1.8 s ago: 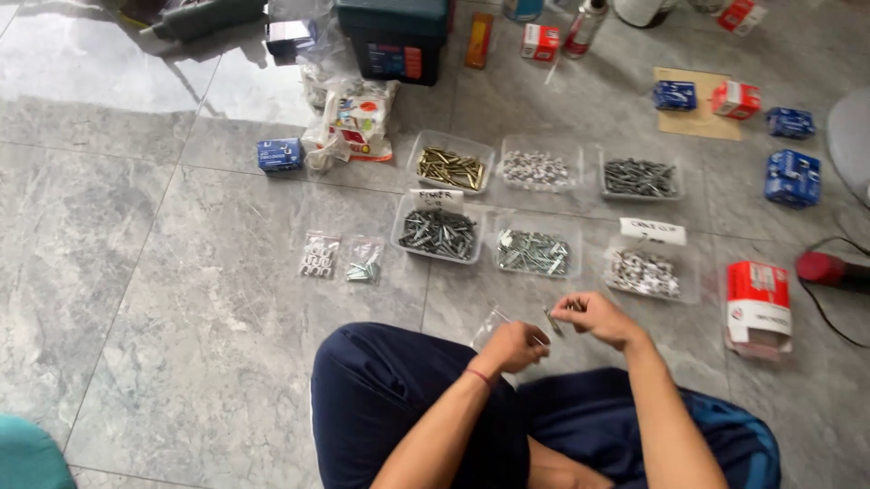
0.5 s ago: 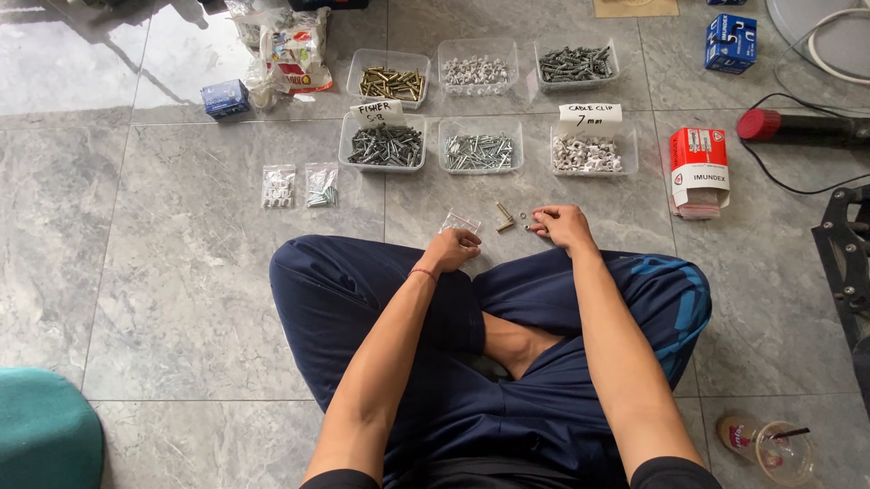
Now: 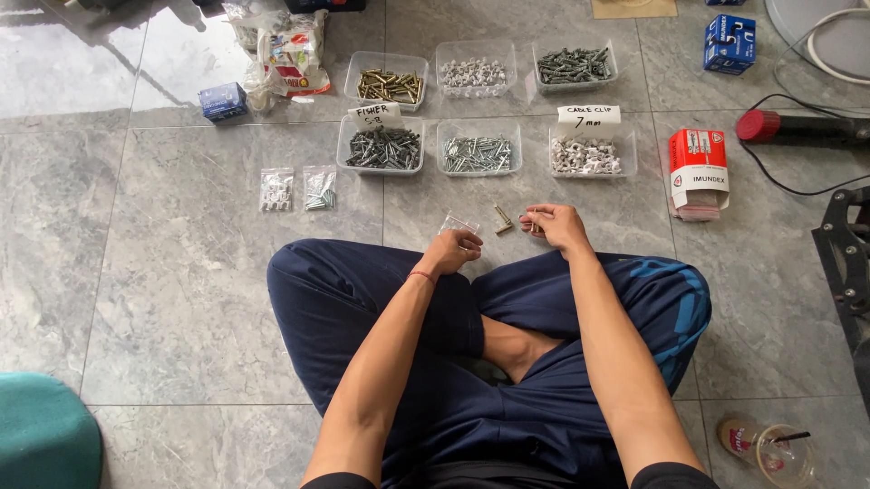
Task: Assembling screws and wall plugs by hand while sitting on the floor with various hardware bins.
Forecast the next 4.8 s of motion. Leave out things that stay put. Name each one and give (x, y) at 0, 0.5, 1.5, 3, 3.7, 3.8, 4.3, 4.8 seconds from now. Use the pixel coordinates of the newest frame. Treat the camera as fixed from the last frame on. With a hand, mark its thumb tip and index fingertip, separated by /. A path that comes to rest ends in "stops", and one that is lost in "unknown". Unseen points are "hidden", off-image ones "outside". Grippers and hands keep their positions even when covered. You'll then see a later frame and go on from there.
threaded anchor bolt: (474, 249) (489, 237) (474, 210) (476, 211) (468, 200) (467, 198) (479, 207) (480, 211)
brass anchor sleeve: (503, 230) (503, 230) (503, 230) (503, 234) (448, 90) (468, 115) (516, 199) (500, 203)
small hex nut: (526, 228) (499, 234) (526, 227) hidden hidden (524, 226) (524, 226) hidden
left hand: (478, 257)/(481, 245) (489, 244)/(490, 235) (476, 221)/(471, 217) (478, 223)/(474, 216) (466, 212)/(462, 209) (465, 209)/(462, 206) (477, 215)/(471, 209) (477, 220)/(471, 212)
right hand: (531, 214)/(529, 210) (493, 223)/(487, 215) (518, 214)/(522, 213) (508, 237)/(508, 236) (447, 81)/(456, 76) (467, 110)/(474, 103) (520, 200)/(526, 189) (512, 203)/(513, 194)

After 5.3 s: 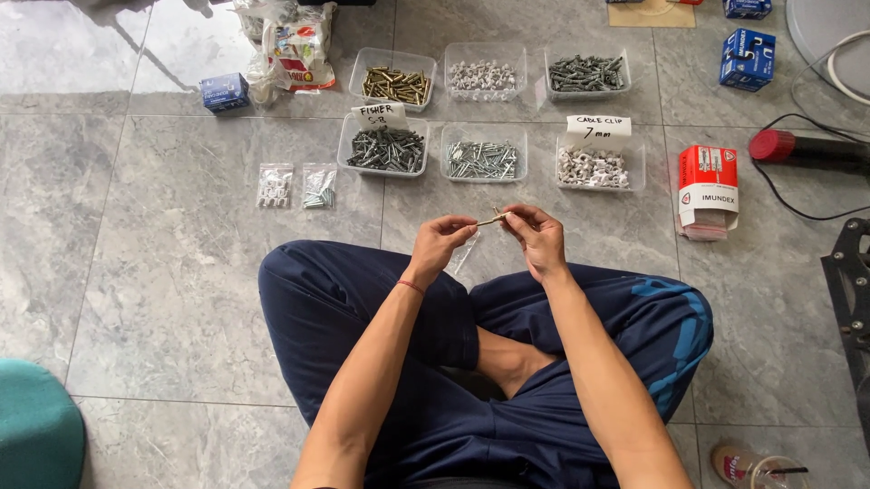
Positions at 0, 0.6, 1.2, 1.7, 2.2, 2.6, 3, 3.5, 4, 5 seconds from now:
threaded anchor bolt: (484, 223) (475, 225) (476, 223) (469, 219) (470, 213) (470, 223) stops
brass anchor sleeve: (499, 217) (481, 227) (476, 223) (467, 216) (467, 210) (467, 220) stops
small metal washer: (526, 224) (526, 224) (526, 224) (526, 224) (526, 224) (526, 224) (525, 228) (484, 236) (481, 232) hidden
small hex nut: hidden hidden hidden hidden (523, 241) hidden hidden hidden hidden (481, 226)
left hand: (477, 230)/(473, 221) (475, 224)/(469, 217) (483, 230)/(473, 211) (471, 217)/(461, 204) (470, 210)/(460, 201) (472, 223)/(462, 216) stops
right hand: (508, 216)/(510, 208) (480, 239)/(488, 224) (474, 240)/(483, 228) (527, 237)/(534, 226) (524, 244)/(526, 241) (532, 239)/(534, 237) (526, 233)/(528, 232) (487, 239)/(489, 235) (483, 237)/(488, 232) (482, 231)/(486, 224)

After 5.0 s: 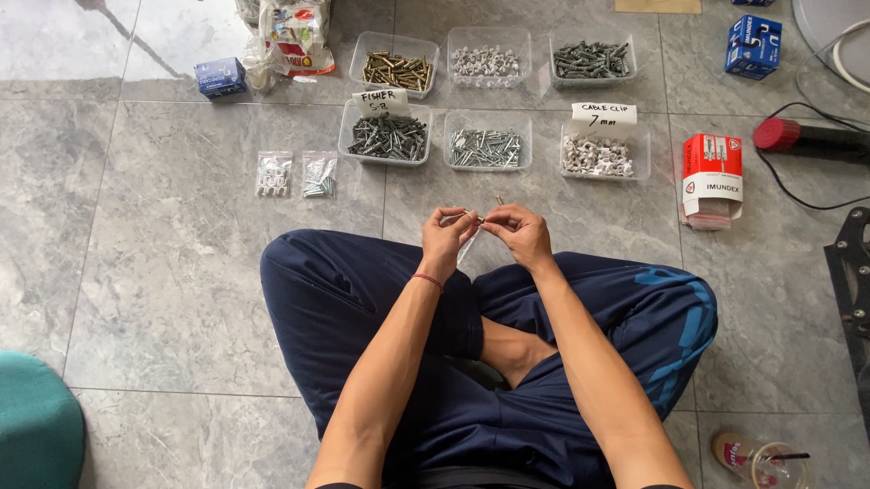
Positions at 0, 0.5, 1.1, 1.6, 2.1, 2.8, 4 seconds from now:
right hand: (483, 225)/(487, 218) (484, 225)/(488, 217) (482, 224)/(486, 219) (477, 229)/(486, 233) (478, 224)/(484, 244) (481, 226)/(482, 245) (488, 233)/(493, 235)

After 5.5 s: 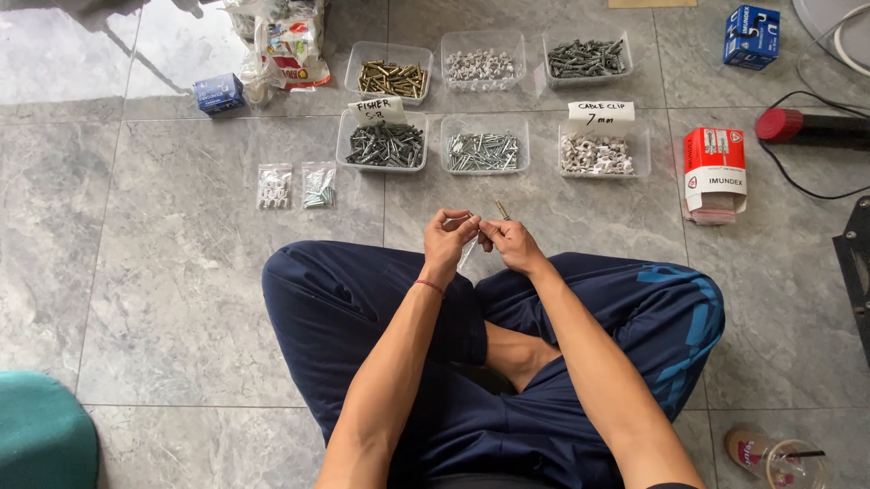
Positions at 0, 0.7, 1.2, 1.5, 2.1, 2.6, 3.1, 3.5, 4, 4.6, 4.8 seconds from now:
threaded anchor bolt: (476, 220) (523, 198) (514, 204) (510, 207) stops
brass anchor sleeve: (472, 216) (522, 196) (513, 201) (508, 206) stops
brass anchor bolts: hidden hidden hidden hidden hidden hidden hidden hidden (421, 109) (410, 87) (418, 90)
left hand: (477, 217)/(466, 213) (475, 224)/(467, 207) (482, 226)/(476, 213) (489, 238)/(488, 222) (502, 262)/(502, 253) (512, 260)/(515, 252) (514, 253)/(518, 246) (515, 252)/(521, 242) (515, 251)/(520, 240) (521, 249)/(523, 243) (521, 246)/(524, 240)
right hand: (479, 220)/(481, 248) (522, 200)/(523, 210) (515, 214)/(520, 209) (515, 220)/(518, 213) (484, 148)/(486, 145) (425, 116)/(419, 107) (426, 119)/(427, 112) (417, 97)/(421, 93) (425, 114)/(423, 111) (412, 83)/(409, 77) (412, 76)/(411, 76)

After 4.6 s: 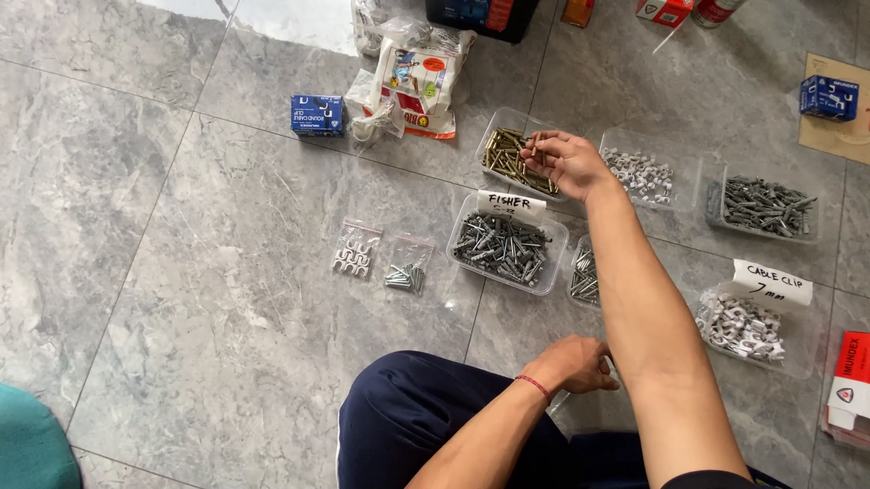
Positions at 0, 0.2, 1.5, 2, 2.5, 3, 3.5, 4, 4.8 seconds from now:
brass anchor bolts: (534, 147) (542, 152) (536, 154) (564, 152) (563, 153) (558, 149) (566, 152) (556, 155) hidden
left hand: (614, 386)/(610, 369) (619, 388)/(616, 371) (625, 396)/(623, 378) stops
right hand: (539, 143)/(536, 133) (541, 135)/(538, 132) (537, 158)/(538, 157) (558, 123)/(546, 141) (563, 132)/(554, 137) (560, 129)/(550, 133) (559, 134)/(555, 133) (549, 137)/(556, 131) (558, 166)/(557, 164)

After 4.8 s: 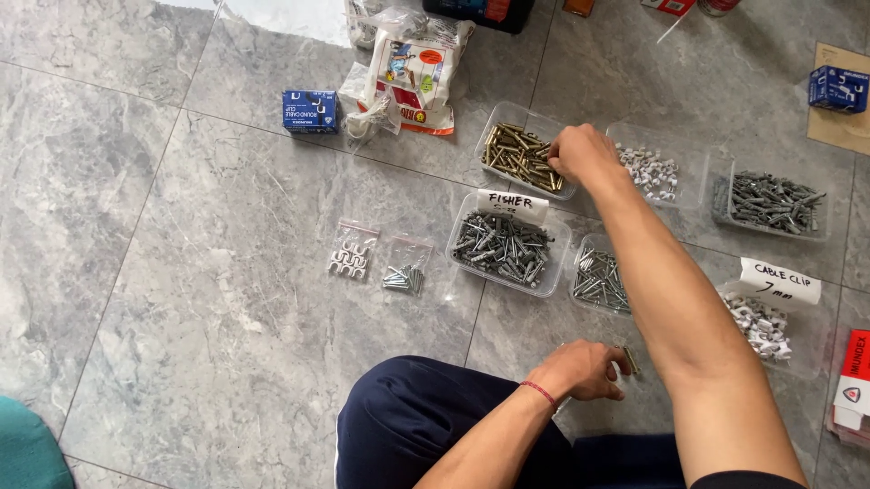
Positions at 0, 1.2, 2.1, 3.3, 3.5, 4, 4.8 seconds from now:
right hand: (554, 163)/(552, 161) (558, 153)/(558, 151) (551, 166)/(556, 165) (595, 116)/(586, 121) (554, 145)/(557, 143) (542, 157)/(543, 153) (539, 162)/(541, 151)

